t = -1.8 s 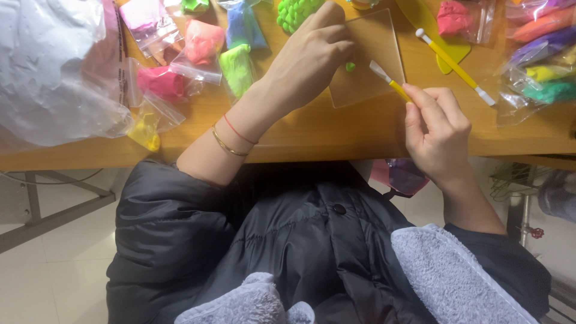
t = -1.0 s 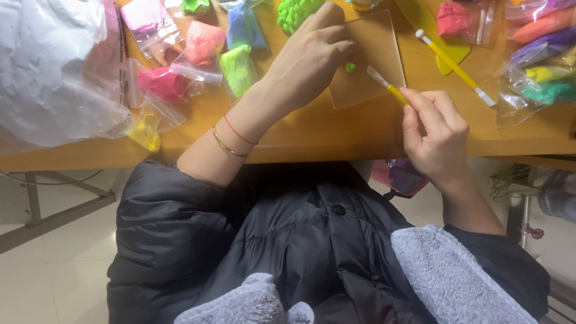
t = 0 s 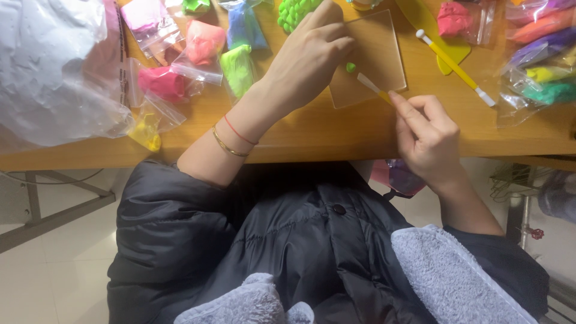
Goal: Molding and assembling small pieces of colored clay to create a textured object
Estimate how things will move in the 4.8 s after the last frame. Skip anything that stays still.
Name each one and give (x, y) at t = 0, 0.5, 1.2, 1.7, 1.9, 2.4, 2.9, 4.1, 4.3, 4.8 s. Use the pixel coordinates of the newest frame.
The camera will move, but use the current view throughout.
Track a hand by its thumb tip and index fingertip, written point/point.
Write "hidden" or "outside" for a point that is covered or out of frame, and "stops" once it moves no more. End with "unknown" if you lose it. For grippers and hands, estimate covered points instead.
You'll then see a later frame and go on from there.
yellow sculpting tool with flat white blade: (391, 100) (388, 101) (388, 101) (388, 101) (388, 101) (388, 102) (386, 103) (384, 106) (385, 107) (383, 88)
left hand: (340, 45)/(341, 58) (338, 46)/(339, 59) (340, 44)/(341, 59) (337, 46)/(340, 60) (342, 45)/(341, 60) (345, 44)/(344, 59) (341, 44)/(341, 59) (328, 50)/(339, 60) (321, 51)/(338, 61) (329, 52)/(335, 63)
right hand: (404, 111)/(393, 94) (401, 112)/(389, 95) (402, 111)/(389, 96) (402, 112)/(390, 96) (402, 112)/(390, 96) (401, 112)/(390, 96) (401, 114)/(389, 98) (398, 117)/(388, 106) (399, 117)/(390, 107) (401, 102)/(386, 87)

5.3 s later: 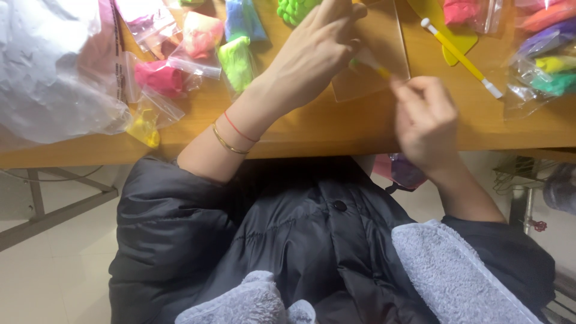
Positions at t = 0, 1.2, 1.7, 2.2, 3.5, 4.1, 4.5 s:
yellow sculpting tool with flat white blade: (390, 77) (425, 66) stops
small green clay piece: (354, 63) (376, 84) (376, 84) (378, 86) hidden hidden hidden
green textured clay figure: (294, 8) (294, 8) (294, 8) (294, 8) (347, 36) stops
left hand: (350, 57)/(343, 57) (378, 92)/(376, 80) (376, 90)/(378, 81) (371, 77)/(374, 66) (348, 28)/outside (355, 45)/outside (356, 59)/outside
right hand: (414, 96)/(396, 79) (380, 82)/(381, 79) (375, 88)/(384, 79) (381, 81)/(386, 83) (360, 71)/(355, 71) (360, 68)/(361, 67) (360, 73)/(359, 72)

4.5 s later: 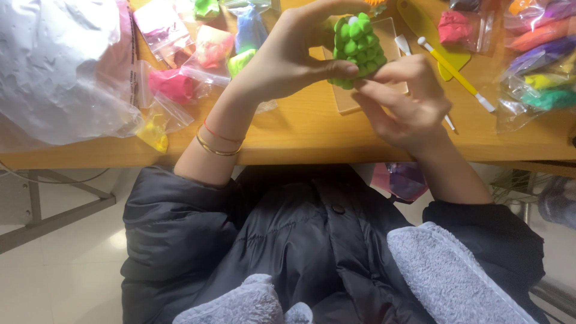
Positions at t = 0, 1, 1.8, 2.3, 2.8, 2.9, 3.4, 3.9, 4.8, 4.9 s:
yellow sculpting tool with flat white blade: (423, 81) (423, 81) (427, 75) (407, 68) (402, 66) (415, 61) (422, 60) (415, 55) stops
small green clay piece: hidden (340, 58) (364, 59) (364, 59) (364, 59) (364, 59) (374, 67) (384, 76) (390, 66) (392, 64)
green textured clay figure: (356, 50) (318, 15) hidden hidden (315, 18) (315, 18) (315, 18) (315, 18) (315, 18) (316, 7)
left hand: (360, 71)/(369, 8) (313, 29)/(314, 9) (329, 17)/(349, 8) (322, 18)/(343, 4) (353, 50)/(366, 51) (336, 56)/(349, 65) (345, 56)/(346, 68) (383, 78)/(380, 74) (343, 8)/outside (336, 15)/outside
right hand: (363, 84)/(362, 82) (344, 64)/(341, 48) (419, 82)/(426, 71) (409, 70)/(413, 70) (407, 67)/(410, 66) (423, 64)/(427, 64) (424, 61)/(425, 47) (388, 77)/(387, 72) (389, 67)/(398, 64) (391, 68)/(398, 64)

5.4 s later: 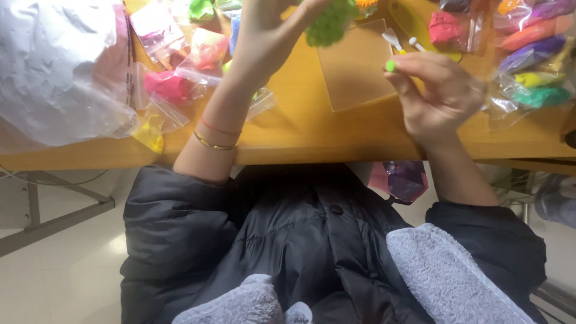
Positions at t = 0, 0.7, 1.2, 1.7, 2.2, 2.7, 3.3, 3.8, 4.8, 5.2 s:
green textured clay figure: (330, 20) (344, 49) (343, 50) (343, 53) (316, 6) (301, 21) (306, 11) stops
bag of lime green clay: (229, 69) (229, 69) (229, 69) (229, 69) (229, 69) (229, 69) (229, 69) (255, 84) (296, 115) (285, 93)
left hand: outside (349, 41)/(342, 20) (349, 38)/(351, 9) (351, 42)/(354, 12) (317, 20)/(307, 3) (303, 36)/(299, 26) (205, 64)/(243, 46) (245, 86)/(260, 65) (298, 115)/(299, 99) (279, 101)/(280, 88)
right hand: (387, 69)/(397, 65) (361, 80)/(360, 78) (361, 78)/(357, 77) (359, 81)/(356, 80) (382, 65)/(386, 62) (393, 63)/(396, 61) (382, 51)/(382, 45) (326, 94)/(324, 92) (312, 105)/(315, 111) (338, 91)/(341, 98)

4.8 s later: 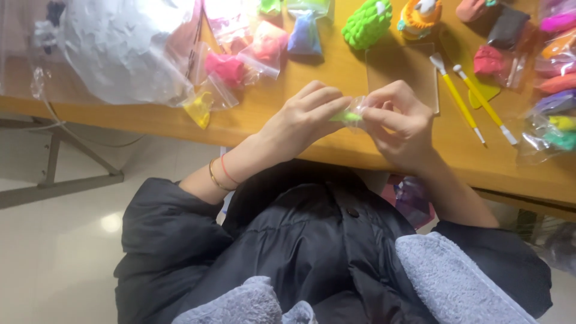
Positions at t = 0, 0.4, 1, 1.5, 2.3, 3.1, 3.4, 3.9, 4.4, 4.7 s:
bag of lime green clay: (345, 116) (337, 94) (315, 84) stops
small bag of darker green clay: (270, 5) (270, 5) (270, 5) outside (370, 85) (357, 95) (360, 97) (371, 110) stops
pinch of lime green clay: hidden (399, 98) (390, 105) hidden hidden hidden hidden hidden hidden hidden
left hand: (343, 118)/(349, 103) (327, 102)/(332, 89) (223, 15)/(231, 9) (222, 18)/(234, 9) (358, 103)/(353, 113) (364, 119)/(356, 117) (366, 120)/(360, 117) (369, 121)/(359, 123) (368, 123)/(360, 126) (368, 122)/(361, 128)
right hand: (358, 111)/(360, 117) (389, 101)/(389, 109) (386, 109)/(392, 97) (396, 107)/(390, 97) (370, 112)/(359, 105) (360, 121)/(353, 115) (364, 122)/(357, 125) (370, 127)/(364, 139) (365, 132)/(360, 129) (368, 127)/(361, 132)

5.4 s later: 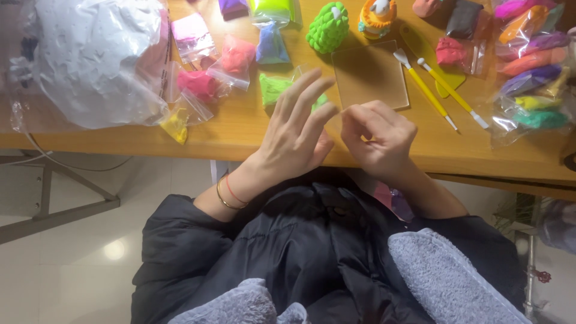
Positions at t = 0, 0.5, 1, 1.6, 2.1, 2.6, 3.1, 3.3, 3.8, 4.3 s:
small bag of darker green clay: (320, 103) (340, 121) (340, 134) (335, 138) (331, 142) (245, 84) (252, 96) stops
pinch of lime green clay: hidden hidden hidden hidden hidden hidden hidden hidden (334, 117) (339, 131)
left hand: (324, 123)/(338, 106) (337, 125)/(342, 100) (337, 137)/(341, 102) (335, 157)/(343, 104) (335, 159)/(336, 106) (261, 69)/(220, 37) (340, 121)/(350, 106) (337, 123)/(342, 122) (333, 118)/(336, 118) (340, 132)/(337, 130)
right hand: (346, 114)/(345, 118) (339, 123)/(341, 126) (331, 142)/(332, 143) (326, 147)/(325, 146) (337, 142)/(343, 146) (368, 93)/(371, 113) (339, 114)/(337, 120) (337, 124)/(334, 128) (343, 131)/(356, 108) (330, 134)/(333, 120)

